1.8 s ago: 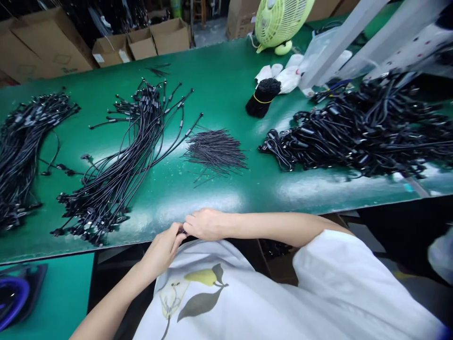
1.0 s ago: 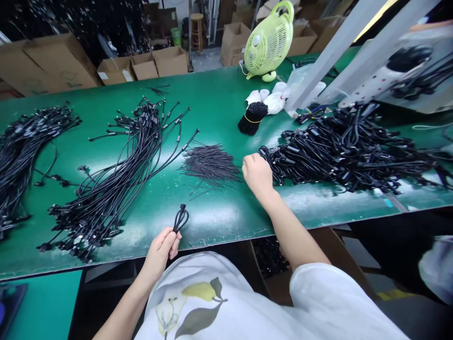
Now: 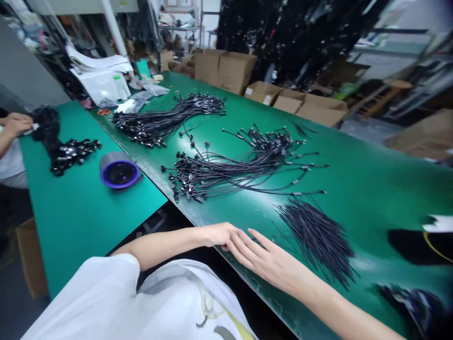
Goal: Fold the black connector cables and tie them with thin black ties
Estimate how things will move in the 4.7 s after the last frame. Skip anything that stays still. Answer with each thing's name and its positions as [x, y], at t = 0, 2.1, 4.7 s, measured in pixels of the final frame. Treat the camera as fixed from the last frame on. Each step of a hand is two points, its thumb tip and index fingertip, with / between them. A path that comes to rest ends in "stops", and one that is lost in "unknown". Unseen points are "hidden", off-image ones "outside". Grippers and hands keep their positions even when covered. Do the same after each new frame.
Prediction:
left hand: [245, 245]/[242, 248] [257, 235]/[255, 239] [206, 153]/[205, 154]
right hand: [253, 259]/[228, 243] [253, 229]/[246, 227] [365, 216]/[365, 214]

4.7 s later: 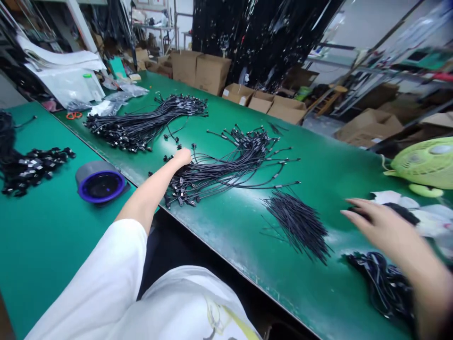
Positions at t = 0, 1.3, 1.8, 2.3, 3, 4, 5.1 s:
black connector cable: hidden [230, 194] [248, 175] [248, 174] [243, 182] [252, 203] [233, 239]
left hand: [195, 156]/[194, 157] [224, 183]/[225, 185] [193, 163]/[206, 162] [197, 164]/[206, 156] [190, 163]/[204, 161] [252, 213]/[246, 226] [233, 268]/[242, 258]
right hand: [335, 203]/[334, 200] [248, 205]/[251, 207] [298, 208]/[288, 204] [298, 208]/[289, 199] [295, 216]/[287, 210] [266, 202]/[254, 209] [223, 237]/[222, 235]

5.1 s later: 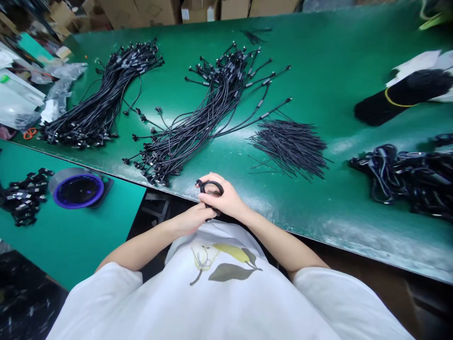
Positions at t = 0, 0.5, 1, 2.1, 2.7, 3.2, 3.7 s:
black connector cable: [212, 192] [221, 208] [226, 210] [234, 220] [230, 221] [241, 198] [230, 166]
left hand: [218, 215]/[226, 204] [227, 231]/[234, 228] [227, 199]/[238, 218] [241, 216]/[235, 226] [244, 213]/[235, 224] [240, 193]/[233, 204] [232, 168]/[231, 177]
right hand: [198, 195]/[200, 192] [207, 185]/[207, 181] [222, 167]/[221, 177] [233, 227]/[239, 216] [241, 212]/[246, 211] [251, 187]/[253, 182] [295, 131]/[291, 134]

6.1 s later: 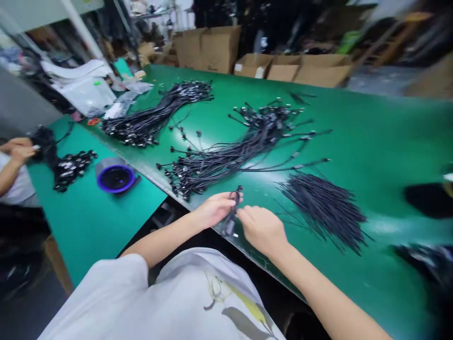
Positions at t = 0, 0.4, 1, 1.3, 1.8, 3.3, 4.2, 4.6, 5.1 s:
black connector cable: [232, 212] [253, 213] [258, 209] [273, 235] [276, 235] [412, 287] [276, 234] [262, 247] [269, 263]
thin black tie: [236, 212] [255, 210] hidden hidden hidden hidden [274, 234] [257, 246] [261, 260]
left hand: [239, 204]/[243, 198] [253, 228]/[247, 224] [259, 215]/[257, 219] [276, 230]/[275, 242] [273, 225]/[257, 243] [286, 240]/[280, 244] [266, 235]/[261, 234] [250, 247]/[250, 244] [251, 257]/[241, 257]
right hand: [246, 214]/[242, 218] [259, 215]/[255, 217] [263, 216]/[256, 224] [302, 211]/[291, 201] [292, 217]/[283, 216] [401, 260]/[445, 260] [290, 231]/[287, 217] [287, 252]/[277, 245] [310, 281]/[290, 261]

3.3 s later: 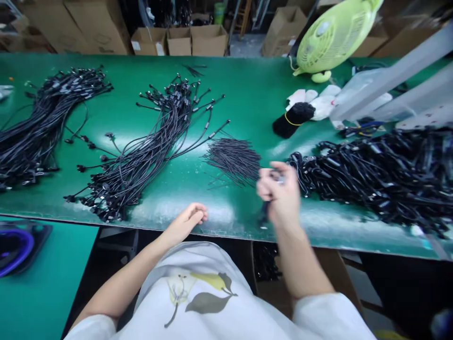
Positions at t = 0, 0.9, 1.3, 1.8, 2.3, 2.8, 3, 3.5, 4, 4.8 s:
black connector cable: [270, 196] [195, 212] [195, 227] [199, 241] [198, 238] [204, 235] [197, 219] [198, 213] [196, 214] [190, 225]
thin black tie: hidden [194, 213] [191, 229] [193, 243] [196, 244] [201, 243] [195, 222] hidden hidden hidden
left hand: [206, 210]/[208, 213] [186, 221]/[188, 217] [186, 234]/[187, 229] [184, 247]/[181, 249] [186, 253]/[188, 253] [185, 253]/[193, 262] [181, 236]/[192, 244] [184, 231]/[188, 243] [190, 223]/[195, 218] [193, 219]/[197, 230]
right hand: [261, 182]/[275, 169] [201, 205]/[198, 192] [209, 220]/[205, 216] [222, 237]/[214, 225] [219, 228]/[217, 218] [224, 215]/[228, 213] [210, 215]/[212, 203] [199, 212]/[201, 206] [197, 210]/[195, 203] [195, 212]/[190, 207]

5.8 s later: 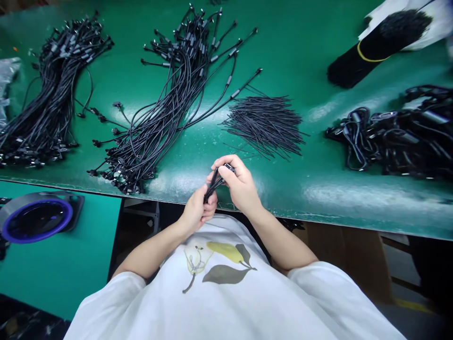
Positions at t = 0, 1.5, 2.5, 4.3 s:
black connector cable: [214, 183] [284, 175] hidden hidden
left hand: [208, 180]/[210, 202] [231, 197]/[230, 184] [157, 159]/[158, 154] [165, 174]/[166, 186]
right hand: [219, 166]/[217, 166] [290, 145]/[287, 148] [295, 151]/[285, 153] [309, 60]/[317, 80]

